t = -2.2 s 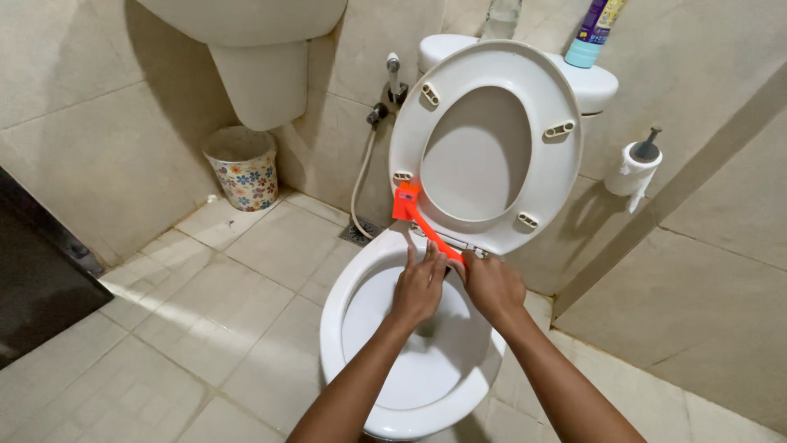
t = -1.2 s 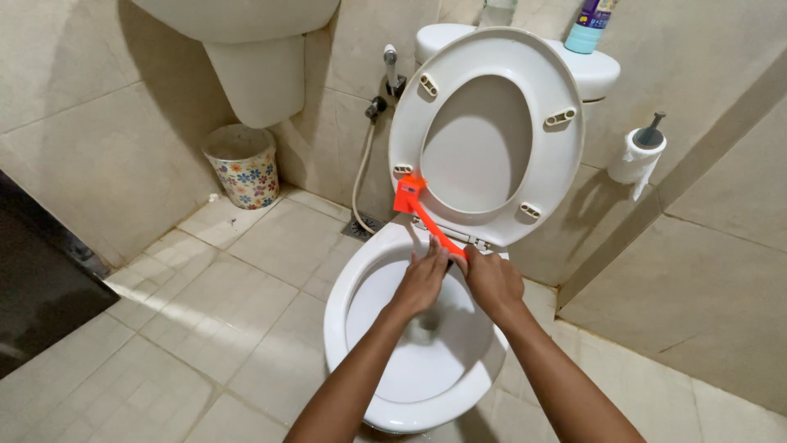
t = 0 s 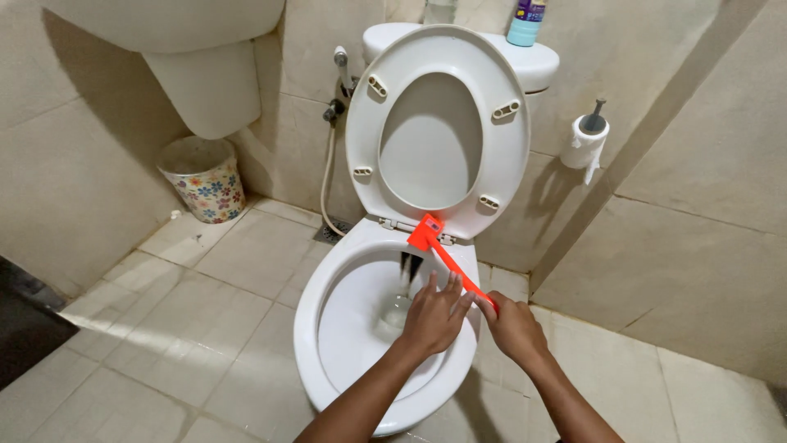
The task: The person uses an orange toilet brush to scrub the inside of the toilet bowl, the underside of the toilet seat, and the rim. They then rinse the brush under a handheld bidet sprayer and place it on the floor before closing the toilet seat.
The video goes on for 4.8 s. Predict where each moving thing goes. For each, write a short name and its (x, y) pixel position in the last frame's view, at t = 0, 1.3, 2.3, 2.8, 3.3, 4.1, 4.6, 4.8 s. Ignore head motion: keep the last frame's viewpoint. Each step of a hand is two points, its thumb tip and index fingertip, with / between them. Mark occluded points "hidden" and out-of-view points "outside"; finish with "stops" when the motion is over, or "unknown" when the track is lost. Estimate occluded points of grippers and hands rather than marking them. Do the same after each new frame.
orange toilet brush: (448, 260) (452, 262) (448, 265) (420, 251) (422, 250) (476, 276) (474, 279) (479, 282)
left hand: (470, 297)/(457, 278) (477, 306)/(463, 282) (471, 304)/(458, 282) (433, 285)/(429, 267) (441, 289)/(435, 272) (500, 330)/(493, 300) (486, 326)/(488, 295) (491, 332)/(495, 302)
right hand: (477, 296)/(484, 306) (482, 304)/(498, 306) (478, 305)/(492, 306) (444, 286)/(460, 294) (447, 282)/(464, 296) (504, 320)/(509, 331) (502, 320)/(501, 341) (507, 327)/(500, 347)

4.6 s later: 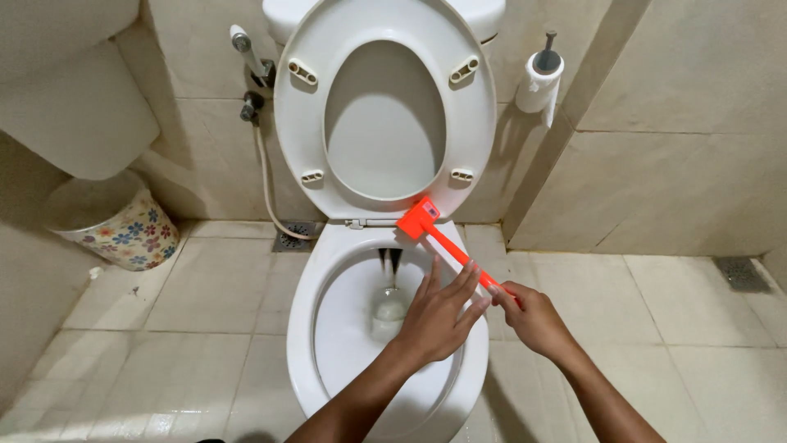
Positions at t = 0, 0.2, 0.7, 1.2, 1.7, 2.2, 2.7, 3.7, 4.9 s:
orange toilet brush: (455, 252) (463, 257) (483, 284) (481, 279) (460, 267) (448, 254) (448, 258) (457, 256) (474, 267)
left hand: (486, 306)/(477, 270) (494, 313)/(486, 276) (503, 333)/(495, 291) (506, 332)/(496, 289) (478, 309)/(465, 270) (464, 302)/(457, 267) (462, 299)/(458, 265) (479, 303)/(473, 266) (498, 314)/(488, 273)
right hand: (495, 289)/(498, 308) (504, 297)/(502, 318) (519, 322)/(506, 313) (522, 320)/(508, 335) (491, 305)/(472, 307) (469, 310)/(478, 282) (470, 306)/(480, 279) (489, 306)/(494, 280) (510, 310)/(515, 282)

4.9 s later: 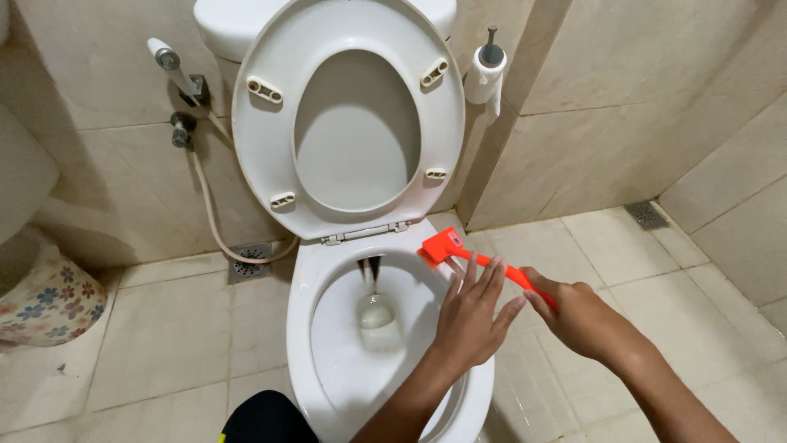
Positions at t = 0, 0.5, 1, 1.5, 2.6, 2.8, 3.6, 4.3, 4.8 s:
orange toilet brush: (482, 261) (473, 255) (469, 248) (480, 260) (449, 254) (451, 258) (392, 271) (356, 278) (360, 275)
left hand: (521, 302)/(500, 264) (510, 294)/(486, 258) (505, 286)/(480, 251) (519, 301)/(495, 263) (484, 292)/(463, 259) (486, 296)/(463, 261) (434, 309)/(409, 276) (399, 313)/(369, 278) (402, 307)/(373, 274)
right hand: (528, 295)/(522, 267) (512, 292)/(506, 265) (505, 285)/(501, 259) (521, 297)/(516, 270) (489, 289)/(483, 263) (492, 291)/(485, 265) (439, 307)/(430, 281) (402, 306)/(395, 277) (406, 300)/(399, 276)

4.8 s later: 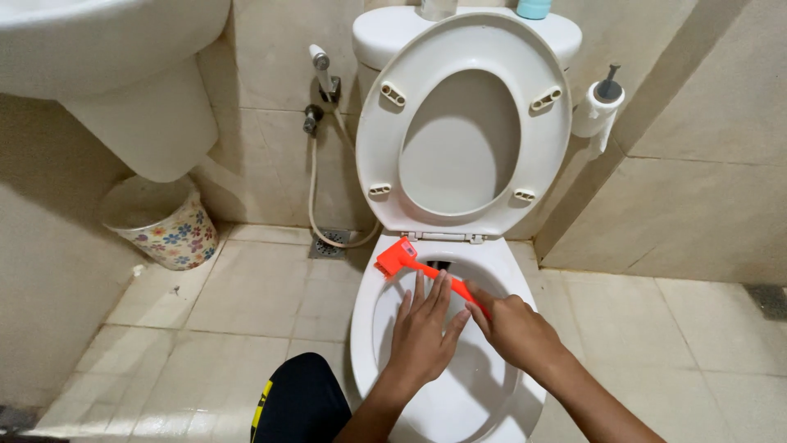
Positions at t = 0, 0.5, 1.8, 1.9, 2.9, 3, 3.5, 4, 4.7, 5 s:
orange toilet brush: (433, 273) (436, 272) (420, 266) (420, 268) (411, 262) (413, 264) (415, 263) (431, 266) (523, 273) (531, 278)
left hand: (466, 313)/(445, 276) (466, 310)/(446, 273) (448, 303)/(432, 269) (452, 306)/(433, 271) (439, 296)/(425, 264) (442, 299)/(425, 265) (444, 298)/(427, 266) (461, 305)/(445, 270) (557, 323)/(539, 286) (560, 322)/(544, 287)
right hand: (471, 308)/(469, 284) (472, 307)/(469, 282) (457, 303)/(454, 276) (458, 303)/(456, 277) (446, 295)/(445, 272) (447, 296)/(445, 275) (449, 295)/(447, 274) (466, 304)/(466, 281) (554, 326)/(559, 301) (560, 323)/(570, 302)

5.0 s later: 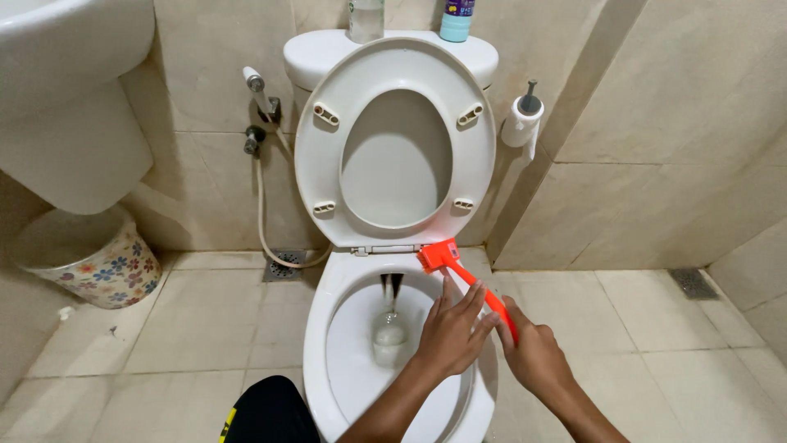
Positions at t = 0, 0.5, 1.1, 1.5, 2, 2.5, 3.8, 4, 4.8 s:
orange toilet brush: (470, 279) (505, 234) (510, 191) (499, 216) (502, 194) (498, 223) (501, 191) (498, 217) (497, 197)
left hand: (496, 318)/(481, 287) (535, 303)/(522, 255) (539, 263)/(528, 215) (528, 287)/(518, 243) (531, 265)/(521, 222) (529, 292)/(519, 251) (530, 263)/(521, 218) (527, 288)/(519, 246) (526, 269)/(515, 225)
right hand: (498, 318)/(506, 298) (532, 301)/(539, 287) (529, 263)/(539, 238) (515, 288)/(529, 260) (520, 269)/(533, 239) (518, 294)/(532, 266) (520, 265)/(534, 234) (518, 292)/(530, 260) (516, 270)/(526, 241)

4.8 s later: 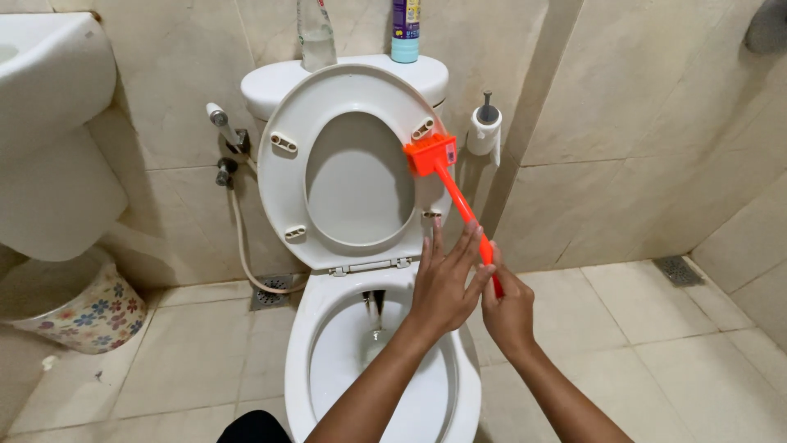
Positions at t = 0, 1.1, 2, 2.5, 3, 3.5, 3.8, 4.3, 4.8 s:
orange toilet brush: (461, 203) (467, 238) (466, 252) (470, 202) (466, 241) (466, 211) (465, 237) (474, 226) (472, 275)
left hand: (492, 269)/(479, 228) (502, 302)/(487, 264) (503, 313)/(487, 275) (506, 269)/(489, 228) (499, 308)/(485, 268) (497, 280)/(485, 238) (496, 303)/(482, 264) (503, 288)/(492, 246) (507, 331)/(491, 293)
right hand: (487, 272)/(493, 242) (499, 306)/(504, 271) (499, 314)/(503, 283) (498, 272)/(505, 240) (494, 309)/(500, 277) (493, 282)/(501, 249) (490, 304)/(499, 272) (502, 291)/(508, 255) (512, 334)/(513, 299)

